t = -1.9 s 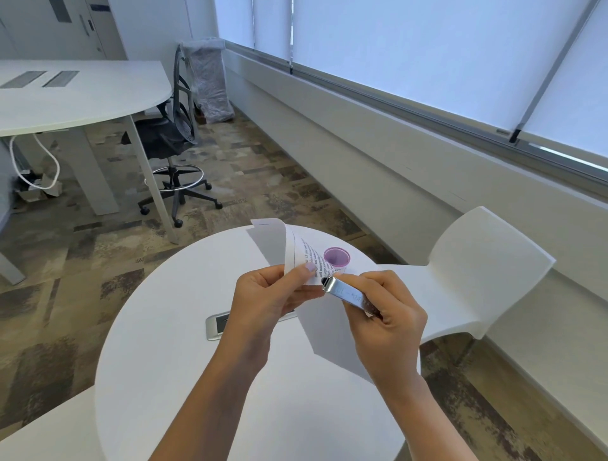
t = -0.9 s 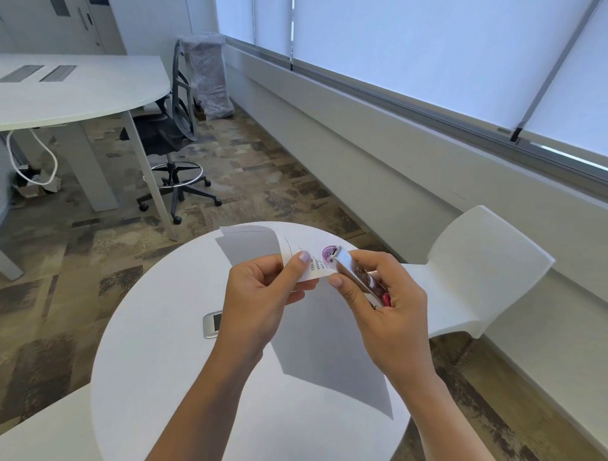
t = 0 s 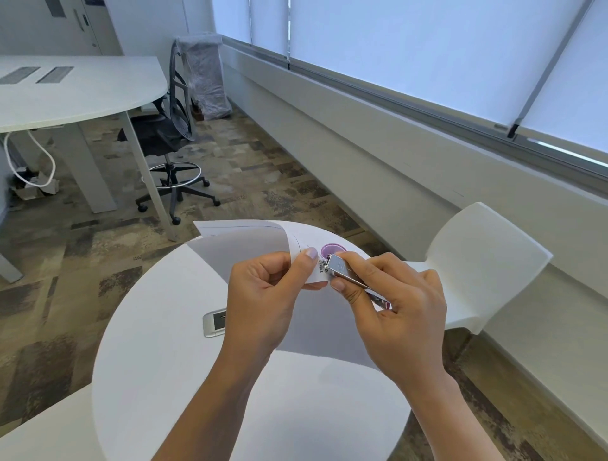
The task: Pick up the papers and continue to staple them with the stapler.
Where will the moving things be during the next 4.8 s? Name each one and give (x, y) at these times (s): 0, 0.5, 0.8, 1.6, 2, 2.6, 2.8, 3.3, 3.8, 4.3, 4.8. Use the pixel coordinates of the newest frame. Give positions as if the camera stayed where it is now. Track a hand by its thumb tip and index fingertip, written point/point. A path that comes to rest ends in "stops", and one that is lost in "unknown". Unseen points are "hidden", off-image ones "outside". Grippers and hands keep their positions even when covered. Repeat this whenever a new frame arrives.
stack of printed papers: (304, 295) (304, 298) (299, 294) (249, 279) (301, 310) (316, 327) (304, 330) (303, 324) (299, 335) (292, 362) (290, 353)
small silver and pink stapler: (357, 280) (351, 282) (353, 285) (340, 305) (352, 289) (355, 282) (350, 282) (358, 270) (339, 283) (330, 282) (326, 280)
left hand: (311, 245)/(324, 259) (311, 250)/(316, 282) (316, 254)/(319, 282) (310, 268)/(310, 307) (304, 267)/(290, 313) (309, 279)/(287, 244) (315, 286)/(317, 270) (305, 259)/(303, 274) (298, 257)/(307, 275) (299, 257)/(306, 276) (300, 259)/(305, 285)
right hand: (340, 275)/(340, 254) (342, 276)/(336, 258) (341, 279)/(337, 259) (338, 272)/(317, 282) (328, 286)/(328, 274) (331, 279)/(340, 287) (324, 280)/(335, 288) (331, 265)/(339, 263) (328, 281)/(331, 262) (334, 280)/(325, 266) (337, 278)/(327, 264)

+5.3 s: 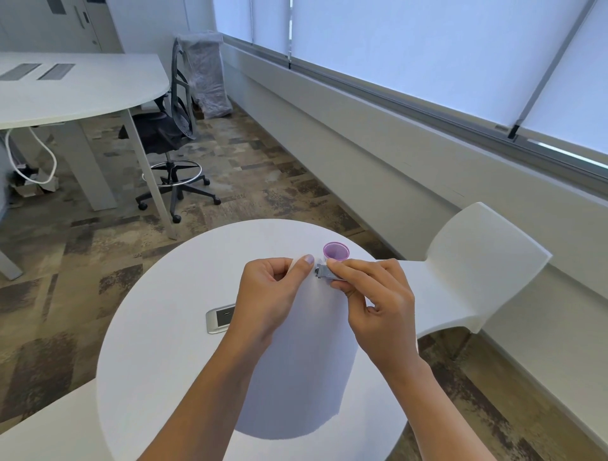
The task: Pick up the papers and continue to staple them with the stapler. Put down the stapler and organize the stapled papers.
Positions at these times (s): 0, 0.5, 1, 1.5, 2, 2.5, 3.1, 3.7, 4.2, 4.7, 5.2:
stack of printed papers: (302, 352) (298, 365) (306, 368) (296, 335) (259, 325) (255, 326) (263, 322) (270, 319) (274, 322) (278, 323) (272, 303)
small silver and pink stapler: (333, 275) (338, 278) (341, 284) (342, 302) (343, 342) (333, 372) (334, 376) (336, 381) stops
left hand: (309, 251)/(315, 275) (314, 255)/(315, 282) (314, 258)/(321, 274) (299, 259)/(295, 291) (253, 280)/(237, 313) (245, 290)/(243, 315) (254, 286)/(248, 315) (268, 271)/(279, 279) (278, 266)/(287, 281) (278, 251)/(283, 273) (276, 256)/(282, 276)
right hand: (345, 274)/(334, 260) (347, 279)/(338, 265) (339, 280)/(338, 263) (344, 279)/(328, 284) (337, 353)/(343, 347) (331, 378)/(336, 370) (291, 296)/(291, 294) (276, 281)/(275, 280) (281, 273)/(291, 281) (288, 262)/(287, 267) (283, 261)/(290, 269)

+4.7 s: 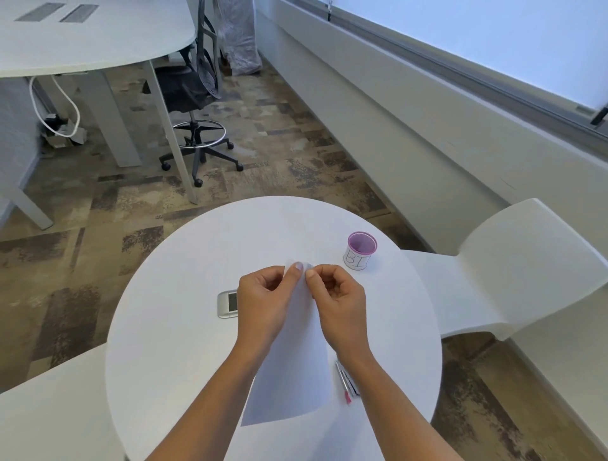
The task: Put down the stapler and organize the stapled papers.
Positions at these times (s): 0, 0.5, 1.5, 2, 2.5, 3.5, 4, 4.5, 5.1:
stack of printed papers: (293, 347) (287, 321) (283, 293) (282, 274) (284, 278) (280, 307) (275, 344) (273, 346) (268, 333)
left hand: (300, 259)/(304, 284) (298, 263)/(303, 290) (282, 251)/(285, 269) (283, 241)/(289, 249) (279, 243)/(286, 251) (253, 299)/(249, 301) (254, 332)/(246, 326) (253, 340)/(244, 333) (256, 322)/(256, 344)
right hand: (311, 272)/(309, 277) (305, 270)/(313, 279) (374, 235)/(369, 242) (378, 231)/(377, 235) (332, 201)/(324, 214) (320, 292)/(314, 284) (312, 328)/(306, 322) (319, 331)/(310, 326) (258, 399)/(284, 329)

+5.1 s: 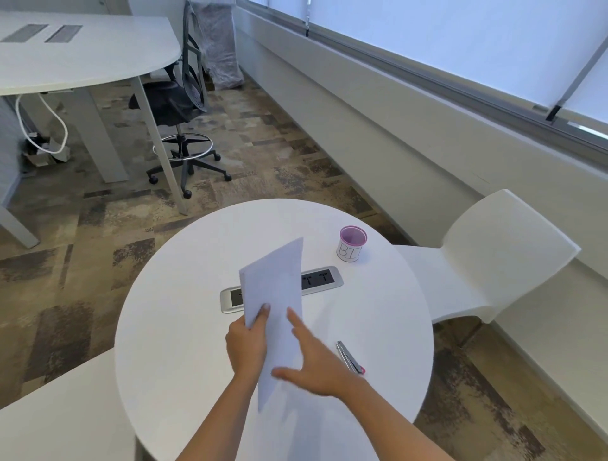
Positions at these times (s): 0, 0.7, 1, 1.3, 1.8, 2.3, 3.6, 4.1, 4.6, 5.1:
stack of printed papers: (275, 314) (305, 306) (303, 303) (301, 318) (299, 340) (281, 316) (260, 319) (264, 307) (285, 307) (303, 314)
small silver and pink stapler: (350, 358) (350, 358) (350, 358) (350, 358) (350, 358) (350, 358) (340, 343) (372, 292) (382, 268) (384, 272)
left hand: (264, 304)/(265, 324) (284, 293)/(255, 279) (276, 302)/(273, 295) (274, 318)/(274, 313) (276, 340)/(273, 332) (257, 322)/(251, 337) (245, 312)/(239, 312) (254, 302)/(247, 304) (272, 299)/(264, 302) (294, 304)/(288, 303)
right hand: (272, 369)/(290, 308) (340, 304)/(332, 298) (334, 309)/(327, 302) (329, 320)/(322, 312) (333, 333)/(325, 326) (348, 328)/(346, 328) (334, 338)/(334, 345) (370, 289)/(375, 289) (399, 254)/(406, 256) (372, 269)/(372, 252)

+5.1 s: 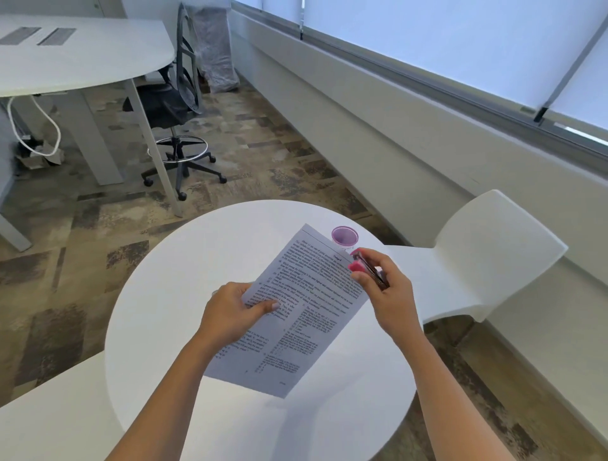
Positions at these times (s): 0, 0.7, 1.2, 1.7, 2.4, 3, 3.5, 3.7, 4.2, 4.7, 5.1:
stack of printed papers: (290, 312) (283, 326) (277, 325) (277, 325) (274, 326) (273, 324) (275, 324) (290, 321) (291, 312) (279, 317) (284, 316)
small silver and pink stapler: (371, 270) (378, 267) (381, 276) (372, 281) (358, 283) (349, 283) (356, 268) (365, 242) (378, 276) (356, 333) (353, 352)
left hand: (281, 302)/(275, 302) (278, 298)/(274, 307) (275, 298)/(274, 304) (276, 297)/(280, 300) (275, 299)/(277, 302) (272, 297)/(278, 301) (275, 295)/(276, 298) (283, 296)/(277, 305) (279, 301)/(270, 293) (266, 309)/(258, 307) (269, 309)/(261, 307)
right hand: (356, 266)/(357, 250) (357, 273)/(366, 249) (350, 282)/(358, 258) (344, 286)/(351, 266) (343, 290)/(346, 272) (344, 287)/(344, 275) (345, 268)/(343, 255) (372, 241)/(362, 233) (379, 271)/(373, 276) (350, 344)/(355, 339) (348, 360)/(356, 357)

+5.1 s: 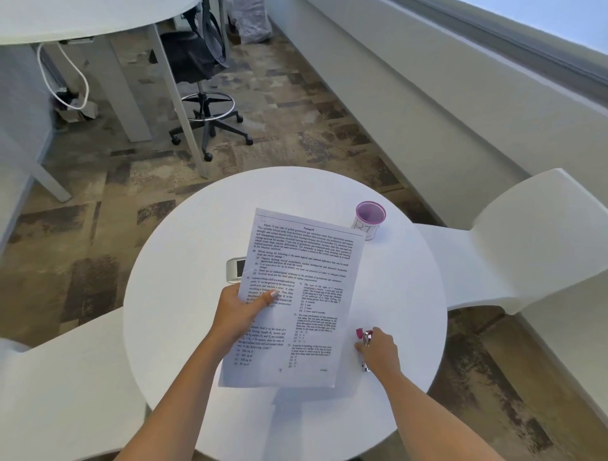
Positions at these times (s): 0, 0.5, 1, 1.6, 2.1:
stack of printed papers: (293, 299) (291, 301) (295, 324) (292, 347) (291, 344)
left hand: (277, 291)/(269, 286) (274, 292)/(268, 288) (273, 317)/(265, 309) (266, 354)/(247, 331) (268, 382)/(259, 345)
right hand: (360, 345)/(369, 344) (363, 304)/(354, 306) (328, 329)/(335, 316) (321, 360)/(340, 332) (318, 378)/(327, 345)

